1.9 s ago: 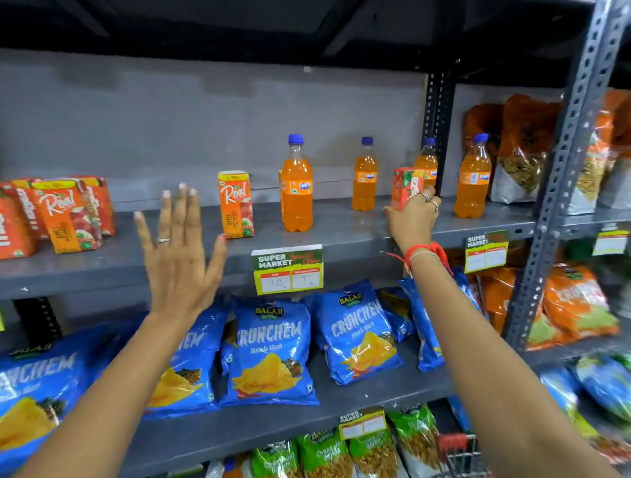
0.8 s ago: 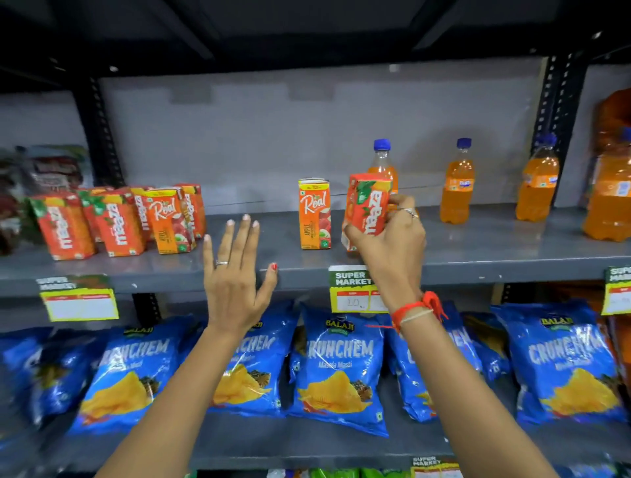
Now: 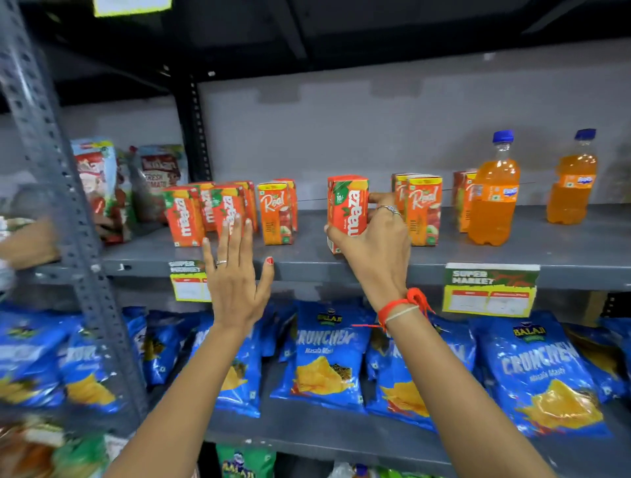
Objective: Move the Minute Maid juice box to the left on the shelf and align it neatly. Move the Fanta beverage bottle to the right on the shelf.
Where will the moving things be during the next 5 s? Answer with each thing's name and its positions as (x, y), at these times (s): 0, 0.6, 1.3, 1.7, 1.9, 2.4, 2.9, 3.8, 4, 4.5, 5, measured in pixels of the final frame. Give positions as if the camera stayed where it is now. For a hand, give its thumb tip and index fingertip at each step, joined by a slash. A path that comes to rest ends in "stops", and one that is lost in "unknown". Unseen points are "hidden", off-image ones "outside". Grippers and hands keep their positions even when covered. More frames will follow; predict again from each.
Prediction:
red Maaza juice box: (347, 212) (244, 219) stops
orange Real juice box: (276, 212) (276, 212) (276, 212) (313, 209) (364, 206) (426, 215) stops
orange Fanta bottle: (494, 195) (494, 195) (494, 195) (494, 195) (494, 195) (494, 195) (497, 194) (621, 186) outside outside outside
left hand: (268, 252)/(246, 221) (215, 248)/(192, 220) (232, 255)/(212, 222) (257, 253)/(234, 219) (311, 247)/(290, 208) (380, 238)/(358, 204) (385, 252)/(364, 216) (423, 261)/(392, 225) (428, 259)/(394, 224) (430, 260)/(393, 225) (376, 258)/(348, 225)
right hand: (328, 223)/(366, 201) (223, 228)/(265, 202) (269, 224)/(294, 206) (310, 222)/(328, 204) (360, 221)/(374, 201) (419, 231)/(430, 211) (488, 199)/(528, 179) (587, 198)/outside (628, 199)/outside outside (542, 207)/(574, 190)

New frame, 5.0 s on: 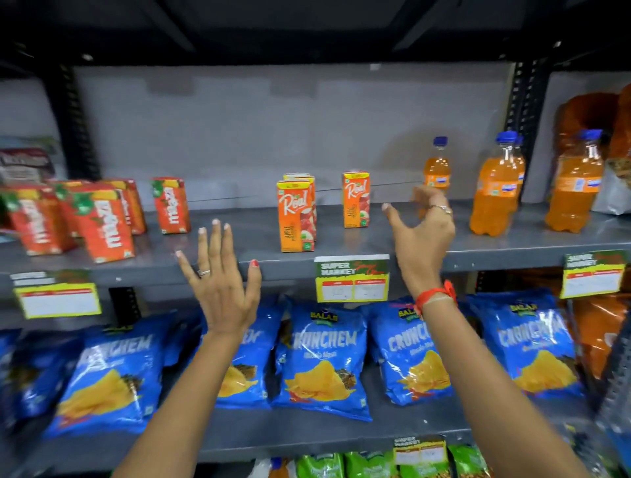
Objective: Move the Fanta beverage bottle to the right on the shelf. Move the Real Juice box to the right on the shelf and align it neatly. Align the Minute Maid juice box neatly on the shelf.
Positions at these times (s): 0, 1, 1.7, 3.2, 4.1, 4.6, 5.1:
red Maaza juice box: (104, 224) (104, 224) (104, 224) (160, 215) (142, 215) stops
orange Real juice box: (295, 216) (355, 198) (357, 206) stops
left hand: (250, 256)/(221, 224) (237, 258)/(212, 228) (236, 258)/(212, 229) (69, 262)/(54, 234) (77, 255)/(57, 221) (114, 190)/(151, 204) (114, 190)/(150, 204)
right hand: (385, 204)/(410, 189) (336, 203)/(364, 198) (338, 211)/(370, 202) (155, 231)/(179, 215) (177, 228)/(187, 206) (164, 238)/(160, 226) (193, 236)/(190, 210)

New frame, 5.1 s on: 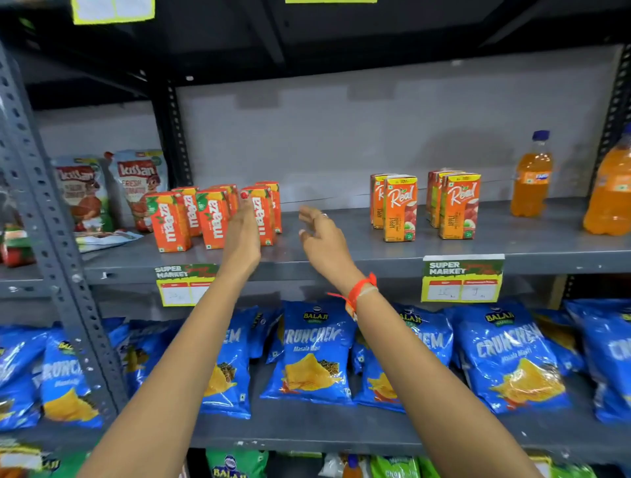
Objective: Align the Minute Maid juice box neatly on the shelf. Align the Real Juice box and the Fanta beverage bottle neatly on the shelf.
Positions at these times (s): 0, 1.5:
red Maaza juice box: (259, 215) (310, 213)
left hand: (244, 193)/(263, 206) (574, 149)/(556, 154)
right hand: (306, 235)/(299, 211) outside

